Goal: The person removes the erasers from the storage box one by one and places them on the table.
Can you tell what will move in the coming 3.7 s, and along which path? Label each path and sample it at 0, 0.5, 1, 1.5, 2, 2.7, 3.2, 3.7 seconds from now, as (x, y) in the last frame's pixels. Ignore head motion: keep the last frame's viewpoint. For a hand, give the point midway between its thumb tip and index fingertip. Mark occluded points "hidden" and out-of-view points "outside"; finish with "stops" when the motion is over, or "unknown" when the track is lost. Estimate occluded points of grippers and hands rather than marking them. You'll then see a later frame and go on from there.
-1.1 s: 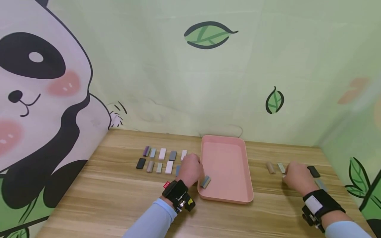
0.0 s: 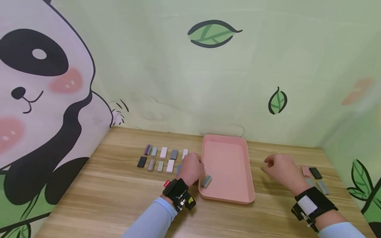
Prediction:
gray-blue eraser: (207, 181) (207, 181) (206, 183) (206, 185) (206, 187) (223, 176) (256, 164) (273, 173)
right hand: (254, 162) (210, 177) (204, 181) (202, 182) (201, 184) (215, 173) (245, 161) (265, 171)

